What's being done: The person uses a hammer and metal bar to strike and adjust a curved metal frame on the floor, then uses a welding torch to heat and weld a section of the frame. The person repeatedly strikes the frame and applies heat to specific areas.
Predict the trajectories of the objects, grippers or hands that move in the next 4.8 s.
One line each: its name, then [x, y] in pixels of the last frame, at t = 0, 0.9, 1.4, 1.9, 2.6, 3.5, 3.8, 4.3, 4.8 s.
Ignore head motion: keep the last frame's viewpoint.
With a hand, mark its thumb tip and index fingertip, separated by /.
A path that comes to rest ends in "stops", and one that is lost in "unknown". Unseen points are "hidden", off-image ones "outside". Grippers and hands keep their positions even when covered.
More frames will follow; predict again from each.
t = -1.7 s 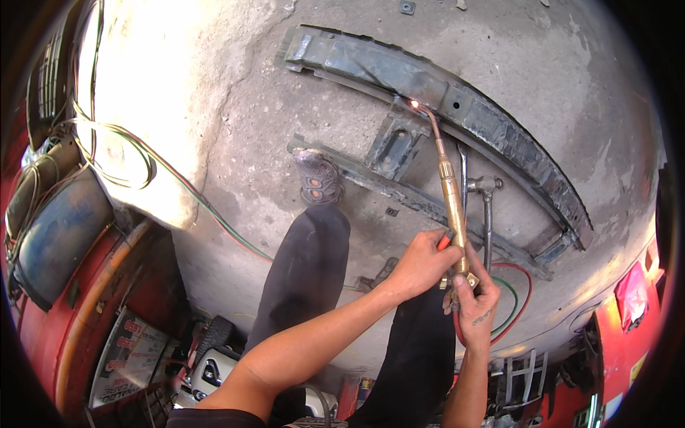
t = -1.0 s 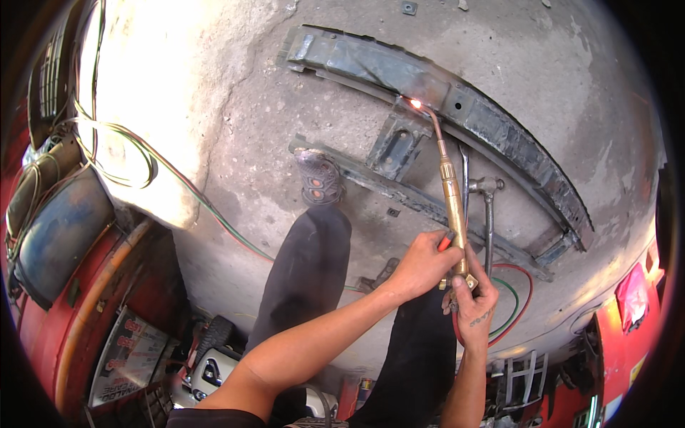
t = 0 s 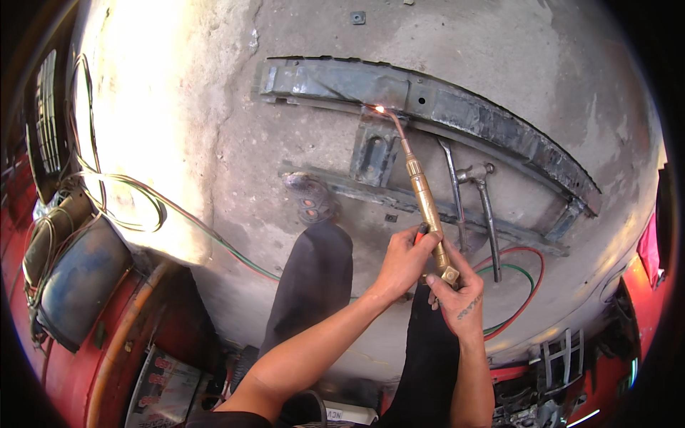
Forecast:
brass welding torch: [422, 193] [438, 206] [453, 215] [443, 231] [456, 215] [474, 273] [460, 304] [462, 427] outside
small red lighter: [420, 235] [424, 246] [421, 253] [415, 248] [408, 242] [397, 253] [398, 214] stops
left hand: [436, 233]/[436, 245] [446, 243]/[435, 253] [439, 227]/[440, 243] [431, 248]/[427, 241] [419, 249]/[417, 239] [401, 257]/[398, 248] [396, 274]/[394, 255] [267, 356]/[274, 337] [200, 340]/[211, 327]
right hand: [430, 278]/[442, 239] [422, 297]/[445, 260] [439, 302]/[457, 262] [439, 324]/[452, 284] [450, 308]/[463, 266] [449, 379]/[478, 333] [434, 409]/[466, 364] outside outside

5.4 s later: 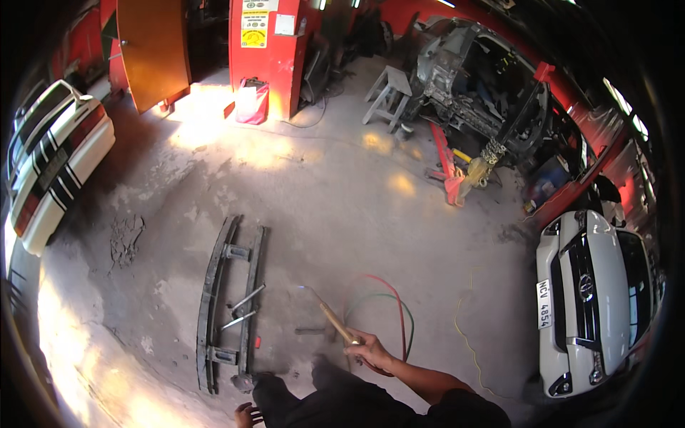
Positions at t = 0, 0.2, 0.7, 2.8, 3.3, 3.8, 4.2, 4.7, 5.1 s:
brass welding torch: [334, 320] [338, 308] [356, 313] [210, 363] [212, 336] [211, 326] [219, 323] [219, 328] [225, 325]
curved metal bumper frame: [209, 300] [209, 300] [209, 300] [209, 300] [209, 300] [207, 315] [207, 313] [205, 320] [204, 324]
left hand: [251, 407]/[251, 405] [251, 397]/[250, 393] [246, 393]/[247, 389] [318, 417]/[321, 411] [230, 388]/[229, 389] [208, 381]/[202, 381] [205, 379]/[201, 375] [209, 384]/[201, 382] [243, 326]/[240, 320]
right hand: [346, 351]/[343, 330] [350, 341]/[349, 321] [362, 344]/[364, 324] [232, 380]/[229, 362] [228, 346]/[227, 332] [233, 342]/[227, 326] [249, 347]/[243, 329] [247, 357]/[244, 336] [247, 363]/[249, 339]

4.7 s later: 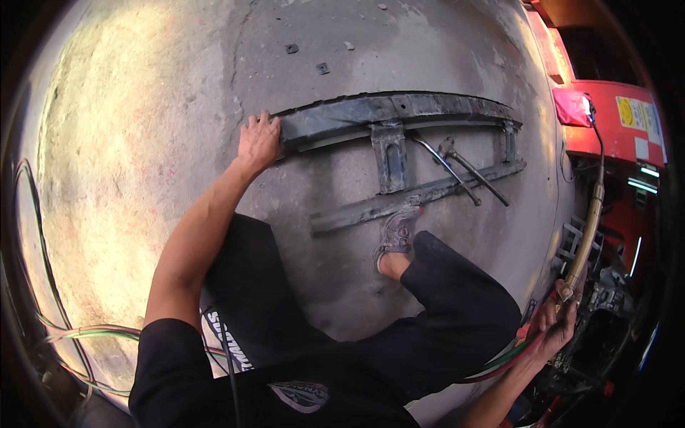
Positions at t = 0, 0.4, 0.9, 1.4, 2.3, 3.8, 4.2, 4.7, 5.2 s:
brass welding torch: [592, 223] [564, 214] [568, 221] [563, 235] [576, 221] [581, 202] [574, 199] [571, 187] [569, 181]
steel pry bar: [446, 168] [446, 168] [446, 169] [448, 160] [430, 182] [336, 173] [330, 178] stops
left hand: [288, 141]/[284, 120] [461, 193]/[453, 179] [458, 176]/[451, 170] [449, 159]/[442, 151] [439, 189]/[429, 160] [325, 196]/[317, 184] [324, 198]/[314, 190] [318, 203]/[316, 189] [313, 206]/[312, 193]
right hand: [573, 303]/[579, 272] [554, 302]/[559, 271] [555, 305]/[548, 287] [549, 315]/[545, 294] [564, 302]/[563, 269] [557, 309]/[564, 262] [555, 305]/[559, 274] [558, 299]/[558, 267] [558, 284]/[562, 247]

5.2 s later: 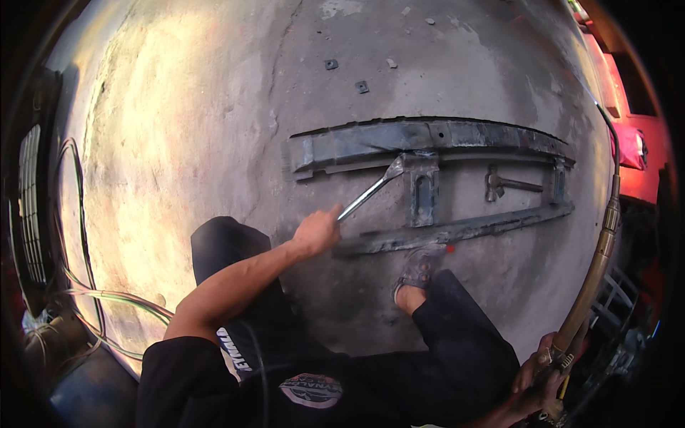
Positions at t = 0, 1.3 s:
brass welding torch: [604, 246] [572, 244]
right hand: [555, 370]/[579, 322] [539, 364]/[563, 310]

